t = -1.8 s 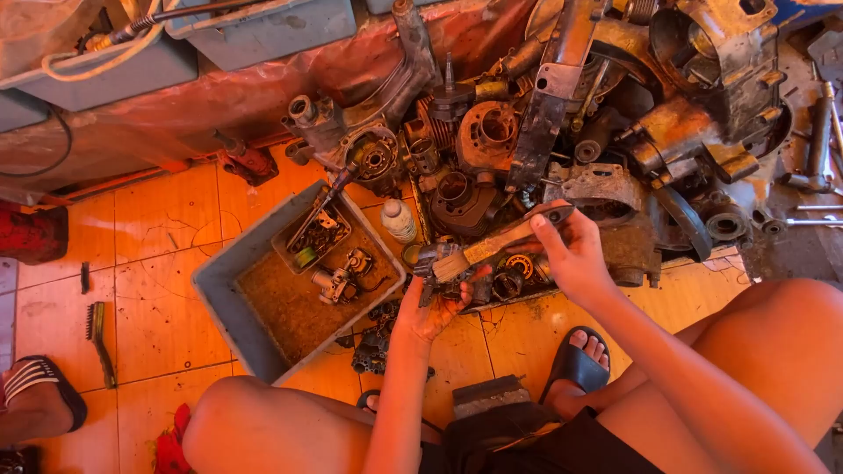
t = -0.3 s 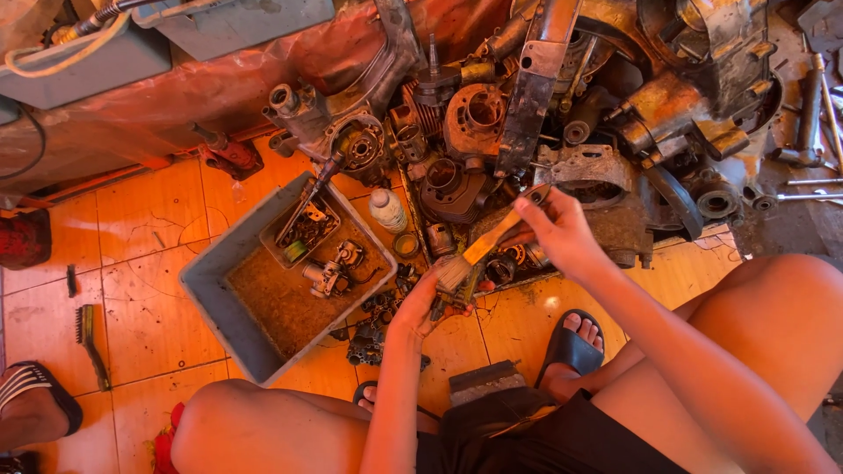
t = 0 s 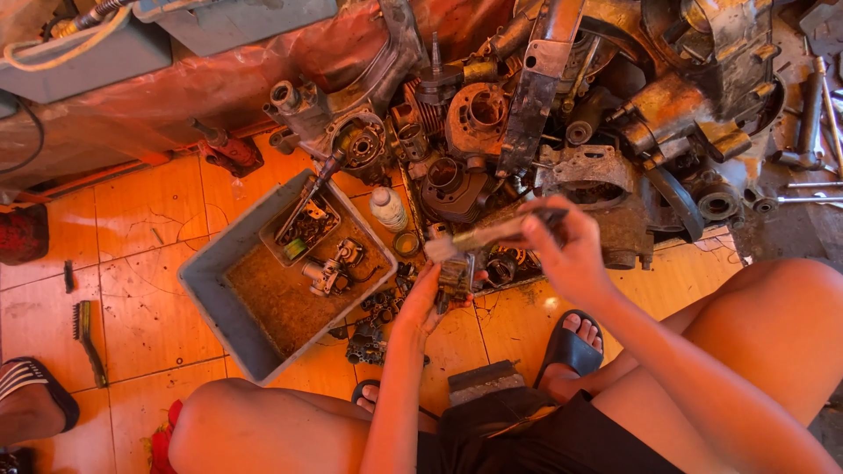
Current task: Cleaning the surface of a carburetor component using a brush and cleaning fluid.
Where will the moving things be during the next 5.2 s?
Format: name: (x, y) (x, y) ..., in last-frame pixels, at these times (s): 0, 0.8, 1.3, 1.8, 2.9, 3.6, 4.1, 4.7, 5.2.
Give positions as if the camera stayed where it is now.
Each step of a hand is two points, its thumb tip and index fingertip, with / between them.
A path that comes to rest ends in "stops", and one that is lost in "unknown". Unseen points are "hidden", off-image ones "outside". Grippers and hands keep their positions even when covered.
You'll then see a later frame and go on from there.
paintbrush with dark-tipped handle: (495, 230) (491, 239) (509, 225) (515, 216) (518, 228) (516, 210) (493, 243) (506, 220) (501, 243)
grey metal carburetor body: (454, 273) (449, 269) (439, 268) (437, 268) (443, 286) (447, 270) stops
left hand: (447, 256)/(452, 247) (445, 257)/(440, 253) (441, 258)/(457, 243) (432, 259)/(452, 243) (423, 301)/(464, 267) (444, 266)/(463, 254) (450, 257)/(439, 234) (449, 274)/(436, 266) (435, 263)/(454, 251)
right hand: (528, 217)/(520, 223) (522, 224)/(520, 227) (547, 204)/(540, 208) (558, 197)/(550, 199) (559, 203)/(549, 206) (557, 194)/(548, 195) (517, 221)/(514, 224) (540, 198)/(534, 199) (523, 222)/(527, 219)

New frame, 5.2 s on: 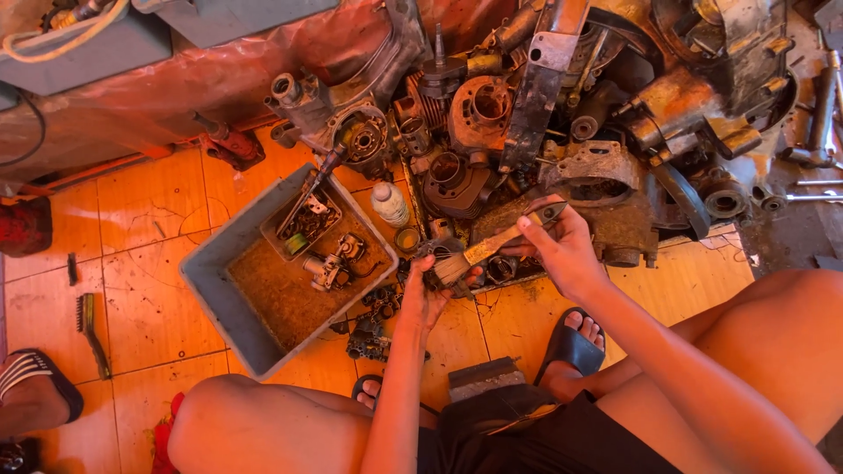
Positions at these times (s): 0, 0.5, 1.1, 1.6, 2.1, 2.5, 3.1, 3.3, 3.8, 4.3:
paintbrush with dark-tipped handle: (501, 240) (504, 223) (466, 302) (474, 313) (455, 292) (450, 291) (456, 299) (465, 306) (465, 303) (477, 286)
grey metal carburetor body: (445, 261) (440, 262) (429, 253) (425, 251) (430, 249) (428, 249) (428, 252) (425, 251) (427, 251) (410, 257)
left hand: (434, 259)/(453, 247) (409, 244)/(427, 233) (377, 247)/(442, 227) (380, 244)/(423, 228) (396, 235)/(437, 228) (391, 238)/(436, 225) (397, 243)/(440, 234) (396, 239)/(433, 231) (392, 241)/(434, 231) (388, 253)/(419, 238)
right hand: (524, 218)/(528, 216) (531, 209)/(534, 208) (482, 337)/(474, 314) (479, 338)/(470, 319) (452, 321)/(449, 302) (451, 319)/(446, 301) (457, 326)/(449, 308) (462, 329)/(460, 314) (461, 322)/(456, 308) (484, 298)/(491, 304)

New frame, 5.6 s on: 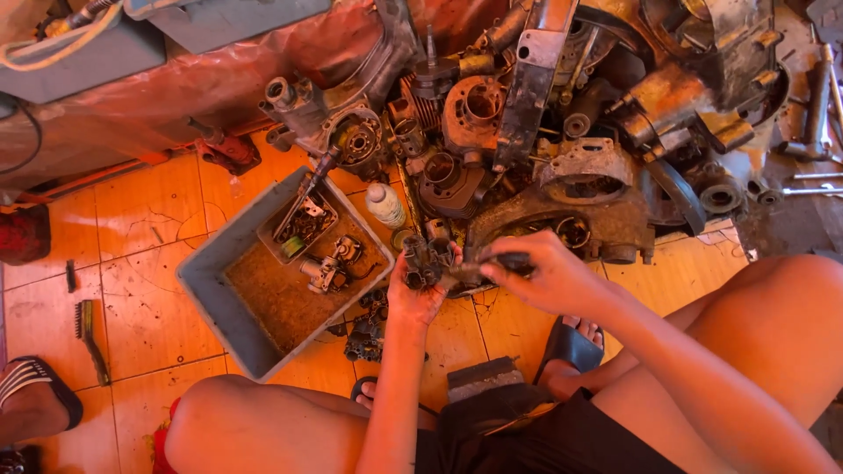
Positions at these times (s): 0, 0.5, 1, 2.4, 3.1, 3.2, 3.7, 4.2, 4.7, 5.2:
paintbrush with dark-tipped handle: (482, 270) (501, 228) (468, 277) (453, 290) (479, 281) (487, 290) (496, 271) (483, 271) (498, 270) (486, 259)
grey metal carburetor body: (427, 261) (426, 262) (413, 257) (409, 257) (407, 259) (404, 261) (395, 264) (400, 266) (403, 261) (408, 261)
left hand: (408, 249)/(440, 242) (409, 250)/(435, 242) (393, 256)/(417, 241) (388, 254)/(415, 237) (389, 255)/(425, 234) (389, 248)/(423, 232) (386, 250)/(422, 230) (386, 254)/(419, 238) (396, 250)/(429, 233) (391, 244)/(430, 225)
right hand: (486, 270)/(487, 280) (510, 225)/(507, 233) (478, 294)/(467, 288) (463, 320)/(454, 310) (491, 293)/(480, 290) (495, 297)/(495, 304) (515, 268)/(512, 281) (505, 272)/(493, 279) (509, 271)/(507, 283) (502, 265)/(499, 271)

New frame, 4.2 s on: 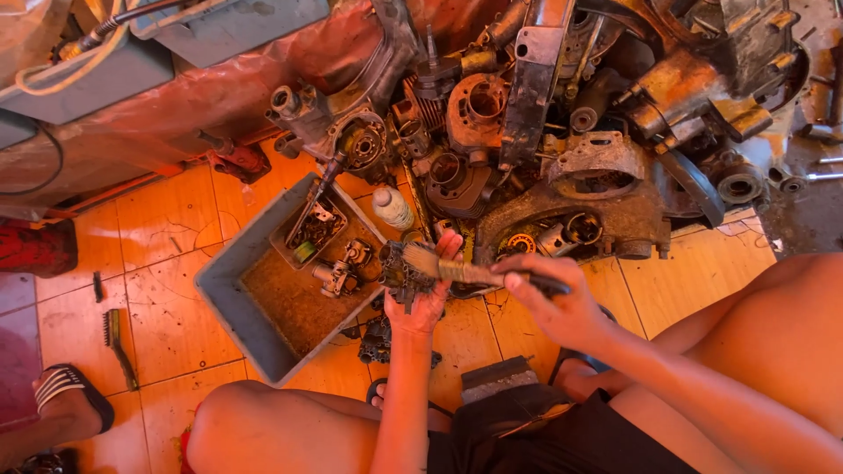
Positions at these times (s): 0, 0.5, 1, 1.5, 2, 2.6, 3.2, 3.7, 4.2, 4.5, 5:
paintbrush with dark-tipped handle: (486, 275) (501, 274) (489, 263) (482, 287) (472, 287) (495, 268) (476, 288) (463, 316) (464, 297) (478, 303) (468, 307)
grey metal carburetor body: (407, 270) (409, 264) (414, 264) (420, 261) (412, 260) (422, 258) (421, 259) (423, 260) (431, 251) stops
left hand: (393, 258)/(424, 241) (402, 254)/(435, 235) (397, 248)/(435, 228) (395, 247)/(430, 233) (387, 243)/(417, 232) (394, 244)/(422, 240) (388, 248)/(413, 261) (392, 246)/(418, 239) (412, 243)/(437, 236) (423, 244)/(436, 237) (400, 247)/(441, 236)
right hand: (508, 276)/(496, 282) (512, 274)/(511, 286) (505, 268)/(503, 274) (488, 301)/(494, 302) (485, 292)/(484, 308) (506, 272)/(502, 273) (474, 294)/(477, 301) (466, 340)/(462, 328) (467, 325)/(461, 313) (480, 334)/(477, 321) (470, 330)/(467, 319)

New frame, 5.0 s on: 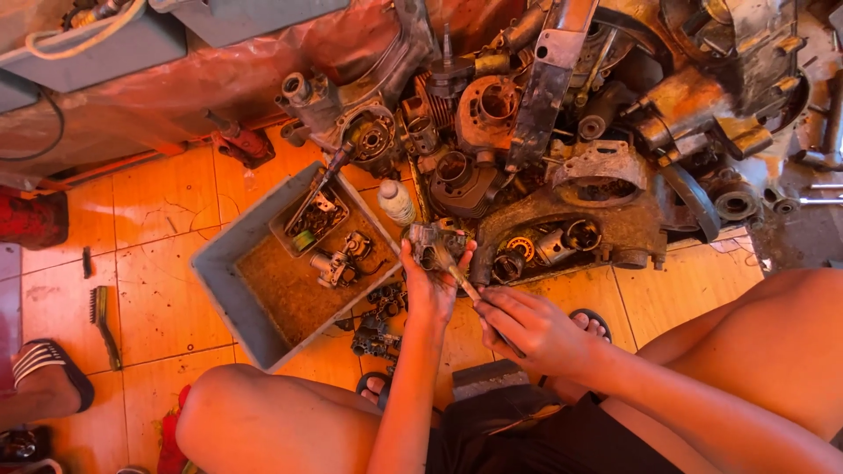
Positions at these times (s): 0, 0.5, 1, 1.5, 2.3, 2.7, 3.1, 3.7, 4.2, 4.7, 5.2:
paintbrush with dark-tipped handle: (476, 299) (497, 288) (491, 262) (480, 295) (483, 312) (502, 293) (490, 270) (491, 309) (481, 280) (493, 269) (491, 296)
grey metal carburetor body: (436, 246) (448, 248) (450, 250) (450, 250) (442, 250) (446, 248) (448, 254) (447, 247) (450, 249) (444, 250) (455, 260)
left hand: (406, 238)/(447, 231) (424, 236)/(442, 241) (416, 232)/(435, 222) (424, 245)/(442, 240) (413, 238)/(442, 231) (415, 239)/(450, 236) (415, 237)/(454, 226) (415, 244)/(440, 228) (420, 227)/(424, 229) (419, 232)/(441, 231) (428, 241)/(447, 240)
right hand: (476, 321)/(474, 311) (506, 314)/(508, 311) (499, 284)/(501, 279) (485, 322)/(487, 324) (483, 325)/(485, 325) (493, 312)/(496, 311) (483, 280)/(481, 276) (488, 318)/(491, 318) (478, 296)/(481, 302) (490, 285)/(492, 282) (489, 303)/(489, 310)

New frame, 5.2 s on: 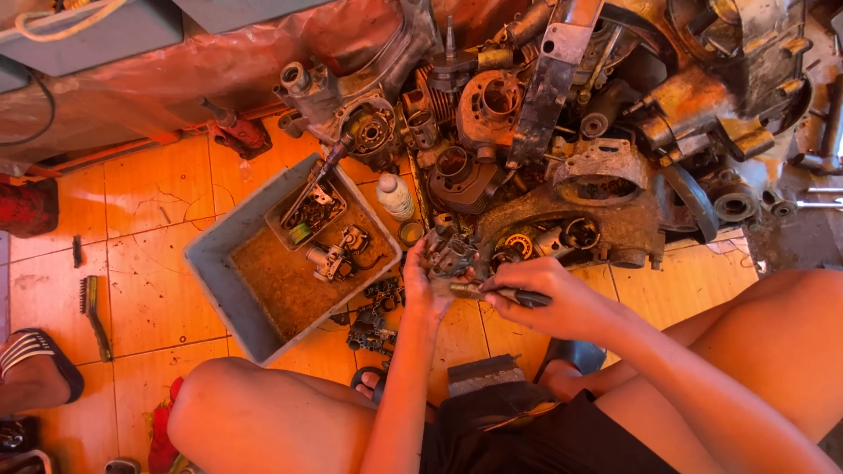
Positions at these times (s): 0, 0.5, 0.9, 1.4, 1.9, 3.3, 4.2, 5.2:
paintbrush with dark-tipped handle: (489, 292) (523, 261) (537, 250) (526, 244) (516, 225) (598, 144) (513, 169) (534, 223)
grey metal carburetor body: (452, 255) (477, 266) (466, 259) (461, 245) (439, 208) (463, 182) (494, 227) (461, 233)
left hand: (425, 235)/(443, 235) (460, 252)/(480, 256) (443, 240)/(464, 232) (433, 239)/(465, 239) (410, 203)/(439, 206) (438, 187)/(460, 191) (456, 190)/(497, 178) (434, 200)/(461, 208)
right hand: (486, 299)/(486, 306) (529, 272)/(520, 275) (537, 254)/(539, 267) (530, 249)/(528, 262) (521, 226)/(515, 234) (632, 145)/(588, 148) (497, 203)/(520, 197) (536, 234)/(526, 237)

